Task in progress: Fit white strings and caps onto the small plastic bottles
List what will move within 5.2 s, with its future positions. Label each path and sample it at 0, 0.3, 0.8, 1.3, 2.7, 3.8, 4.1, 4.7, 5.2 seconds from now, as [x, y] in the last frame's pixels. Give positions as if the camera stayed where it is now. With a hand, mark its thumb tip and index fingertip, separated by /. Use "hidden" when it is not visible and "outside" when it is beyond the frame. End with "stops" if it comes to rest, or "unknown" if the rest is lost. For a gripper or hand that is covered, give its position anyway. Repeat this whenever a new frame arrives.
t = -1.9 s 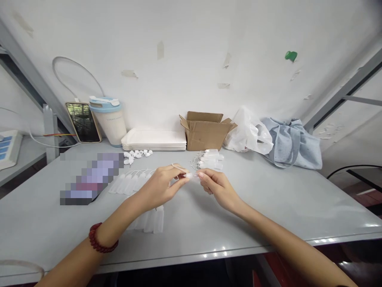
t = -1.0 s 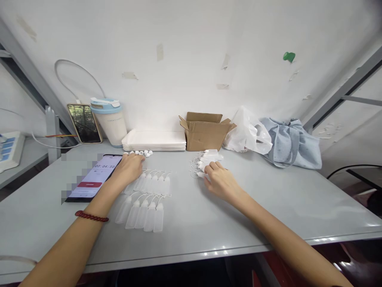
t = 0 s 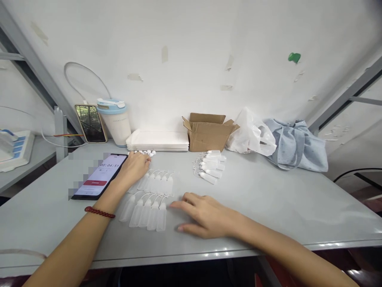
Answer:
small translucent plastic bottle: [161, 218] [161, 219] [177, 212] [198, 178] [195, 184] [197, 183] [197, 183] [198, 183] [195, 179]
small white bottle cap: hidden hidden hidden [173, 167] [187, 178] [188, 179] [188, 179] [190, 179] [186, 177]
left hand: [149, 160]/[151, 163] [152, 157]/[154, 155] [156, 156]/[157, 157] [176, 166]/[174, 167] [190, 180]/[189, 180] [192, 176]/[184, 189] [191, 180]/[193, 180] [192, 176]/[192, 181] [188, 174]/[183, 186]
right hand: [181, 229]/[171, 206] [172, 238]/[159, 216] [174, 238]/[173, 219] [197, 188]/[193, 186] [196, 181]/[201, 183] [198, 180]/[203, 180] [198, 179]/[203, 179] [198, 179]/[203, 180] [195, 184]/[194, 178]

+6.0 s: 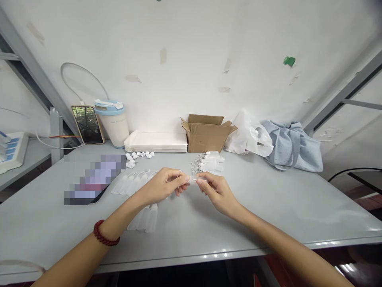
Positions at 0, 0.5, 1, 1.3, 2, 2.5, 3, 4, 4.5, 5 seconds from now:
small translucent plastic bottle: [193, 180] [195, 183] [194, 179] [199, 170] [209, 168] [211, 173] [201, 198] [205, 178] stops
small white bottle cap: [188, 179] [188, 182] [190, 177] [193, 168] [202, 166] [199, 178] [194, 194] hidden hidden hidden
left hand: [190, 177]/[186, 190] [191, 183]/[188, 194] [190, 176]/[188, 186] [187, 170]/[187, 181] [152, 151]/[152, 150] [141, 157]/[143, 154] [148, 161]/[153, 160] [148, 161]/[155, 158] [147, 163]/[153, 162] [157, 158]/[156, 155]
right hand: [197, 180]/[195, 187] [197, 177]/[203, 190] [198, 176]/[194, 183] [202, 172]/[198, 167] [208, 169]/[208, 166] [210, 174]/[208, 171] [198, 188]/[198, 184] [201, 181]/[201, 175] [197, 183]/[199, 177] [182, 198]/[179, 191]

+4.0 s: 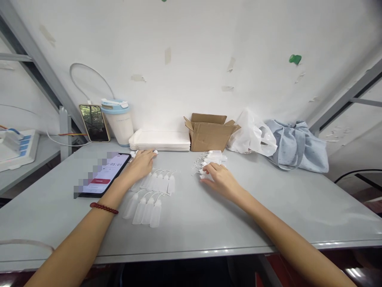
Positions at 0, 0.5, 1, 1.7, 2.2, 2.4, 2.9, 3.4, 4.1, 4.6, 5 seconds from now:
small translucent plastic bottle: [171, 184] [171, 184] [171, 184] [183, 181] [191, 176] [191, 175] [193, 176] [191, 177] [191, 178] [192, 179] [190, 176]
small white bottle cap: hidden hidden [159, 153] [169, 159] [184, 168] [185, 168] [188, 173] [187, 174] [187, 175] [188, 176] [184, 174]
left hand: [152, 159]/[158, 156] [151, 160]/[156, 160] [161, 156]/[159, 153] [171, 160]/[172, 160] [184, 167]/[184, 166] [185, 166]/[186, 166] [188, 174]/[188, 172] [189, 171]/[187, 177] [191, 175]/[191, 182] [192, 175]/[191, 182] [187, 170]/[183, 180]
right hand: [204, 179]/[203, 173] [200, 181]/[201, 175] [185, 195]/[182, 189] [190, 186]/[180, 185] [191, 189]/[185, 184] [190, 189]/[188, 186] [195, 183]/[193, 184] [195, 183]/[195, 185] [195, 182]/[195, 185] [196, 179]/[198, 181] [193, 182]/[188, 173]

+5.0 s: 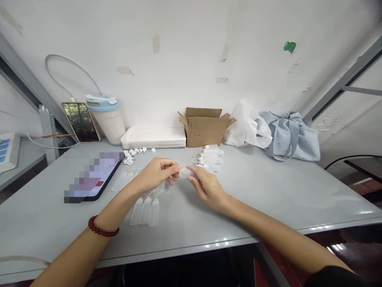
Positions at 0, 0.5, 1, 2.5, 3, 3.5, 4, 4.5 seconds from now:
small translucent plastic bottle: [187, 173] [189, 172] [190, 173] [204, 177] [201, 175] [197, 186] stops
small translucent plastic bottle: [153, 213] [153, 213] [153, 213] [153, 213] [153, 213] [163, 215] [170, 200] [190, 177]
small white bottle cap: [181, 171] [182, 169] [183, 170] hidden hidden [193, 178] [193, 178] hidden
small white bottle cap: hidden hidden hidden hidden hidden hidden [162, 155] [172, 162]
left hand: [184, 166]/[180, 177] [185, 169]/[185, 177] [186, 168]/[181, 180] [130, 160]/[133, 158] [136, 164]/[139, 164] [147, 157]/[151, 150] [166, 157]/[165, 154] [174, 159]/[175, 154]
right hand: [190, 179]/[185, 169] [193, 171]/[186, 175] [192, 176]/[185, 176] [202, 167]/[203, 164] [202, 170]/[205, 170] [170, 225]/[163, 208] [166, 225]/[166, 211] [189, 189]/[185, 189]

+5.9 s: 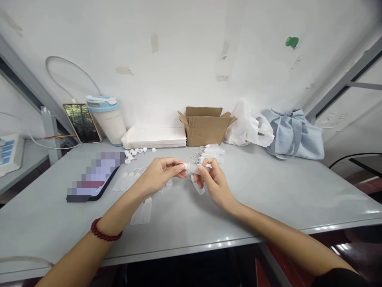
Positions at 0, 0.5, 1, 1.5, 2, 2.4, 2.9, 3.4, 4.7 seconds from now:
left hand: [186, 166]/[188, 168] [188, 171]/[190, 168] [191, 173]/[192, 171] [192, 174]/[191, 173] [192, 174]/[192, 177] [192, 170]/[185, 186] [191, 172]/[190, 179] [189, 168]/[180, 183] [191, 170]/[185, 185]
right hand: [199, 166]/[203, 169] [200, 163]/[201, 168] [201, 161]/[202, 169] [201, 162]/[201, 169] [201, 161]/[202, 169] [201, 162]/[202, 170] [201, 162]/[202, 169] [194, 172]/[196, 169] [195, 170]/[194, 177]

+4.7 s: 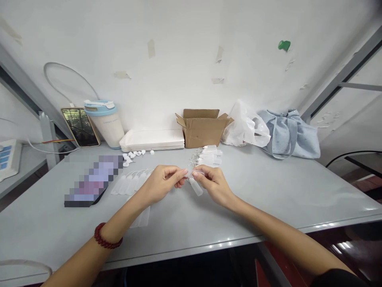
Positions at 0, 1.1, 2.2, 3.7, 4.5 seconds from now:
small translucent plastic bottle: [192, 174] [199, 178] [202, 178] hidden hidden
small translucent plastic bottle: hidden [165, 180] [164, 179] [190, 175] [190, 178]
small white bottle cap: hidden hidden [144, 156] [180, 170] [182, 176]
left hand: [188, 171]/[182, 186] [128, 162]/[130, 161] [147, 154]/[144, 155] [184, 171]/[184, 171] [186, 176]/[185, 183]
right hand: [193, 172]/[192, 179] [195, 180]/[196, 176] [163, 181]/[168, 176] [187, 167]/[185, 172] [187, 169]/[189, 169]

